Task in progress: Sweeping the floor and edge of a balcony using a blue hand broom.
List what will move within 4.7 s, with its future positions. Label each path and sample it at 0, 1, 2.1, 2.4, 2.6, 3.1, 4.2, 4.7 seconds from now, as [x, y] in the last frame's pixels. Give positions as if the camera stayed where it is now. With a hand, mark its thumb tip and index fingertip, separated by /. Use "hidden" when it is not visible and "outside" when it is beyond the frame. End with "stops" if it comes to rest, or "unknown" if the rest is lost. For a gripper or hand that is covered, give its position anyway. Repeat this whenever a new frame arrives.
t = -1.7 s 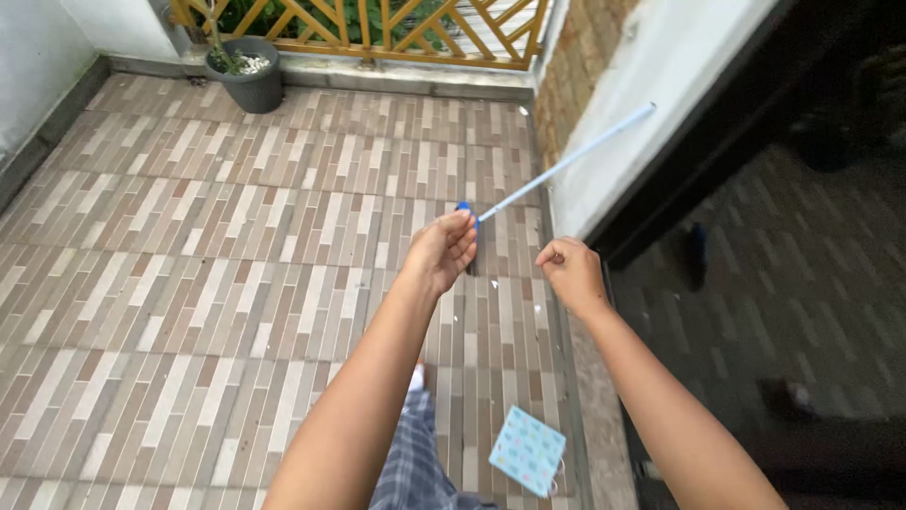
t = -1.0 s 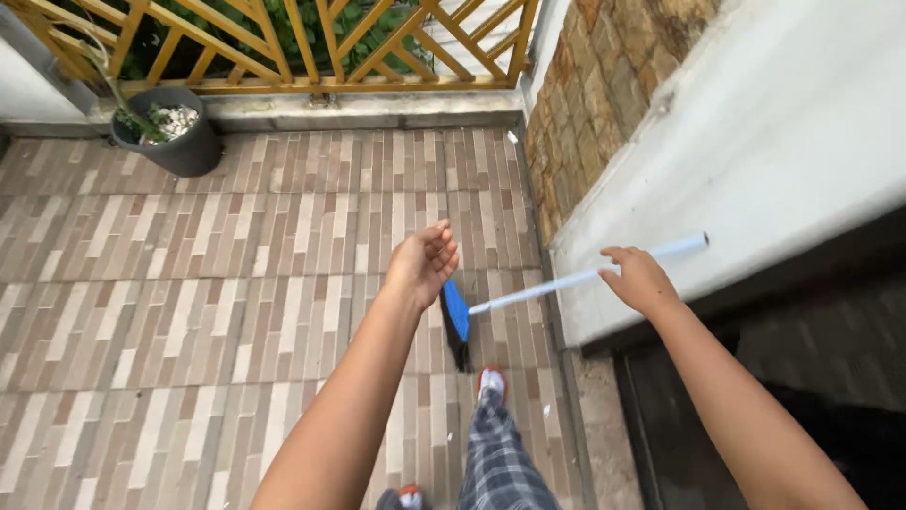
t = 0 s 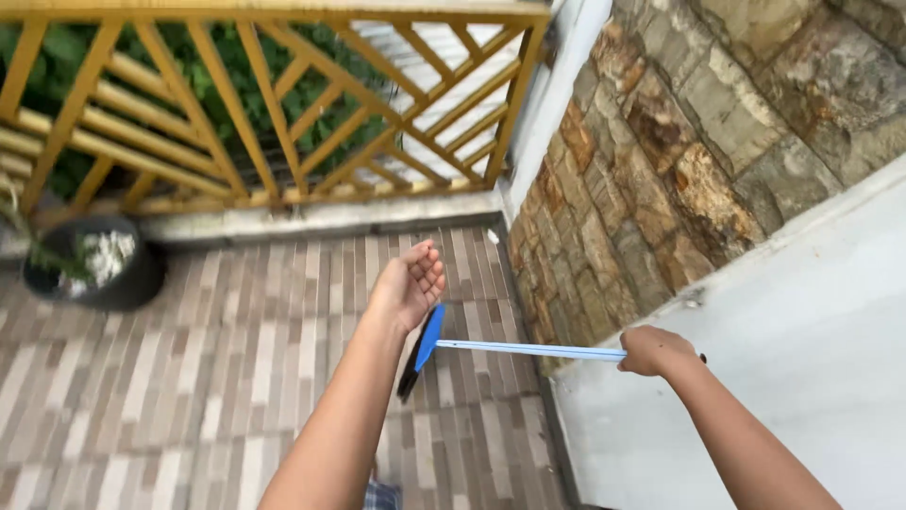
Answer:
blue broom with black bristles: [510, 348] [508, 260] [478, 317] [478, 373] [477, 445] [463, 413] outside outside
left hand: [423, 250]/[430, 241] [425, 116]/[436, 116] [466, 184]/[474, 189] [457, 218]/[464, 223] [465, 252]/[468, 257] [481, 315]/[480, 320] outside unknown
right hand: [621, 369]/[633, 363] [553, 284]/[558, 284] [472, 354]/[475, 357] [440, 431]/[446, 441] outside [408, 497]/[421, 494] outside unknown

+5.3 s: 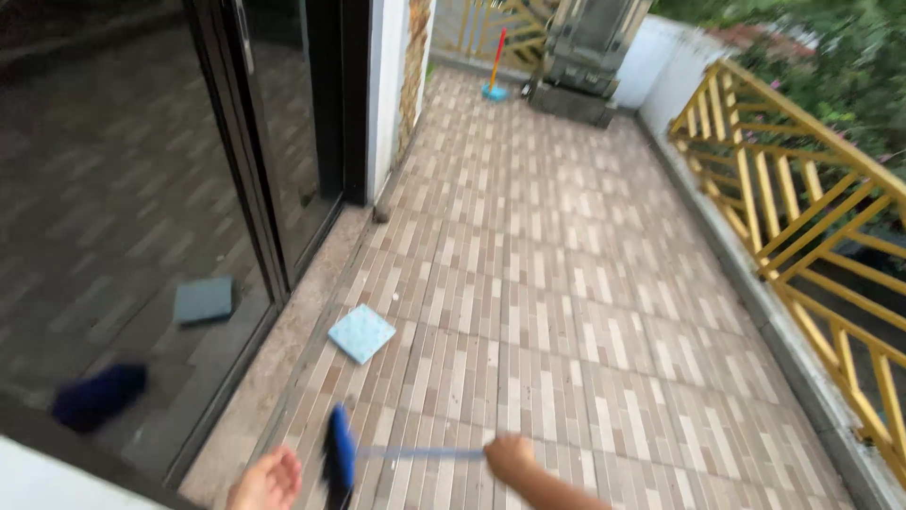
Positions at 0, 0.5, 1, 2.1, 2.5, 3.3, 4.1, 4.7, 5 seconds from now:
blue broom with black bristles: [396, 453] [410, 402] [427, 401] [321, 388] [405, 409] [499, 365] [490, 331] [492, 430] outside
left hand: [281, 443]/[287, 441] [307, 420]/[308, 421] [296, 415]/[300, 411] [258, 454]/[262, 447] [249, 460]/[253, 455] [354, 387]/[358, 385] [415, 307]/[419, 307] [500, 383]/[504, 389] outside
right hand: [497, 453]/[497, 453] [499, 414]/[497, 413] [513, 409]/[514, 410] [412, 399]/[411, 401] [499, 410]/[494, 411] [587, 384]/[588, 390] [557, 367]/[556, 368] outside outside

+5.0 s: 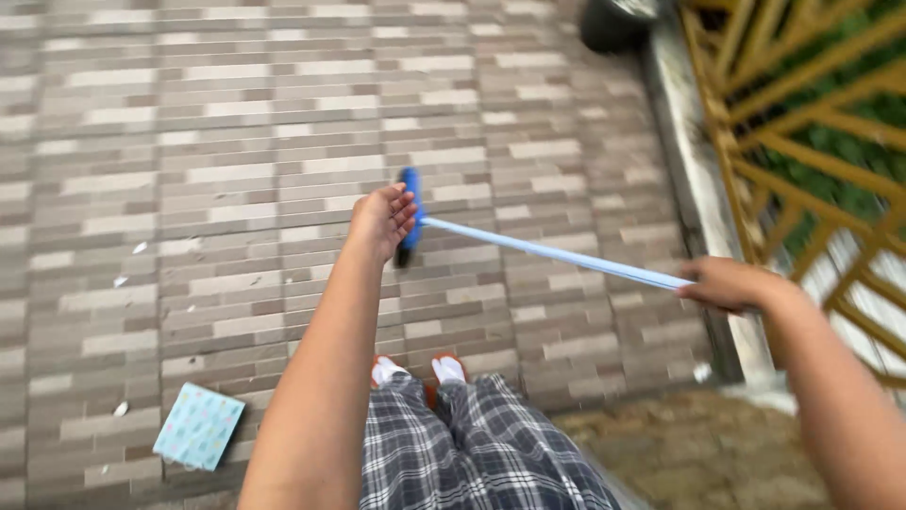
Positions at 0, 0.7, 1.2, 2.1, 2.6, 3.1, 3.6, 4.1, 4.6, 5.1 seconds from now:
blue broom with black bristles: [517, 244] [689, 359] [459, 283] [776, 298] [626, 225] [671, 172] [658, 168] [429, 193] [679, 72] [617, 38]
left hand: [397, 189]/[403, 187] [443, 215]/[449, 217] [482, 215]/[485, 219] [611, 176]/[610, 183] [610, 148]/[611, 150] [579, 130]/[579, 132] [498, 139]/[500, 140] [419, 136]/[423, 137] [485, 71]/[488, 74] [513, 13]/[512, 17]
right hand: [674, 294]/[675, 292] [693, 412]/[695, 418] [496, 362]/[497, 361] [810, 380]/[803, 384] [674, 286]/[674, 289] [771, 232]/[764, 232] [696, 218]/[699, 229] [500, 223]/[499, 226] [783, 97]/[789, 105] [679, 63]/[680, 75]

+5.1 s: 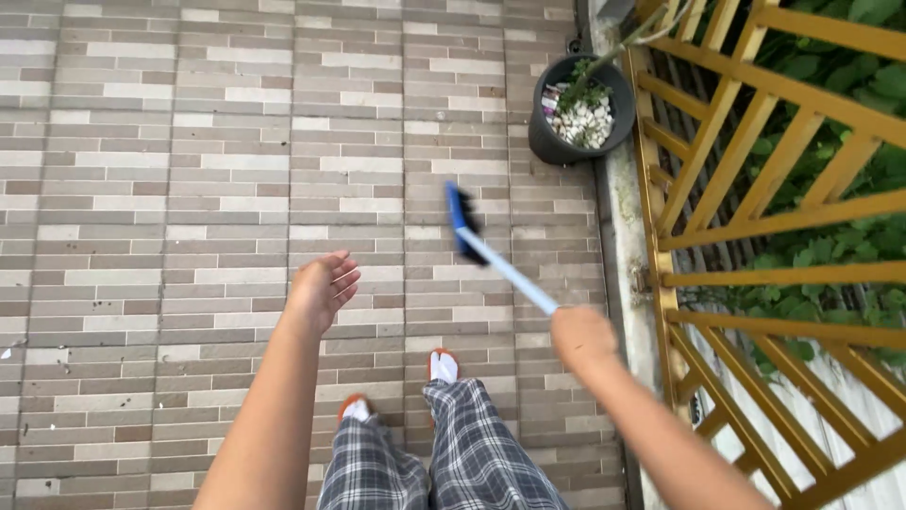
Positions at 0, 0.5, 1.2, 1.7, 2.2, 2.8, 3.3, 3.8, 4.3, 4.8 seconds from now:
blue broom with black bristles: [498, 262] [392, 194] [409, 67] [343, 60] outside outside outside outside outside outside
left hand: [343, 256]/[349, 251] [334, 167]/[341, 168] [296, 75]/[304, 82] [282, 10]/[293, 15] outside outside outside outside outside outside
right hand: [561, 318]/[565, 325] [498, 233]/[503, 236] [457, 112]/[463, 120] [452, 74]/[459, 77] outside outside outside outside outside outside

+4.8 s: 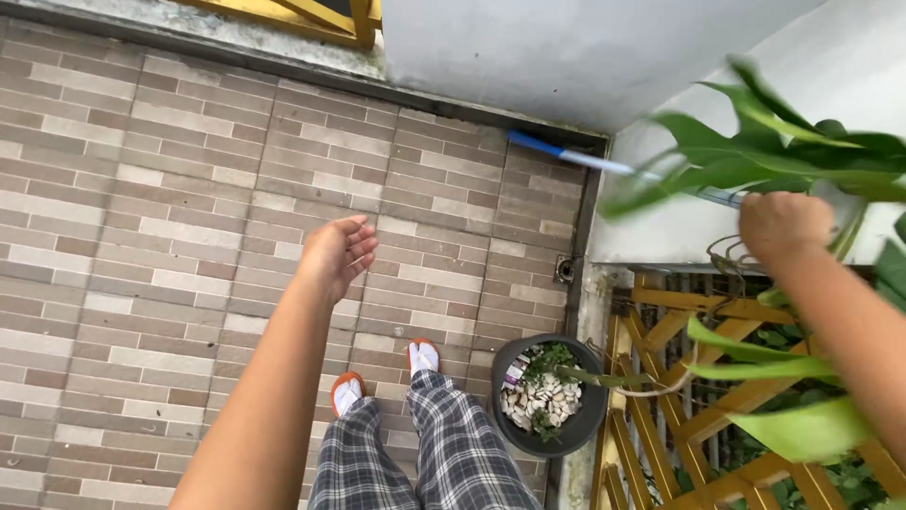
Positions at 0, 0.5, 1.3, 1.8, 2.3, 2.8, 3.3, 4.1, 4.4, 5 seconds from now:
blue broom with black bristles: [602, 164] [611, 179] [290, 314] [275, 362] [532, 393] outside [153, 413] outside [2, 340] [134, 210]
left hand: [359, 223]/[366, 221] [369, 218]/[375, 218] [149, 347]/[167, 335] [54, 451]/[75, 436] [211, 498]/[222, 481] outside outside outside outside outside
right hand: [741, 212]/[746, 216] [710, 250]/[725, 249] [366, 353]/[373, 348] [431, 426]/[447, 401] [594, 431]/[601, 425] outside [285, 446]/[307, 419] [63, 467]/[76, 459] [131, 287]/[151, 259] [182, 172]/[199, 160]

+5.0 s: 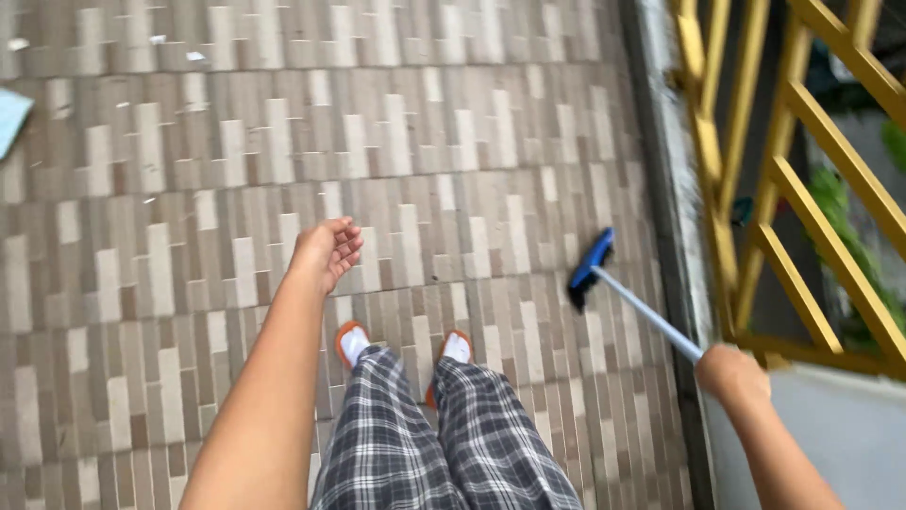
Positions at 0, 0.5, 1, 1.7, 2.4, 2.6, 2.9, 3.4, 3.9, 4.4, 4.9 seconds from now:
blue broom with black bristles: [634, 302] [281, 156] [354, 202] outside [195, 135] outside outside outside outside outside outside
left hand: [346, 222]/[351, 221] [146, 239]/[153, 239] [53, 226]/[63, 224] [8, 137]/[14, 133] [94, 225]/[96, 222] [71, 214]/[74, 209] [13, 234]/[17, 227] outside outside outside outside
right hand: [708, 364]/[711, 363] [375, 207]/[380, 205] [449, 244]/[461, 244] outside [209, 0]/[199, 22] outside outside [15, 31]/[27, 44] outside outside outside

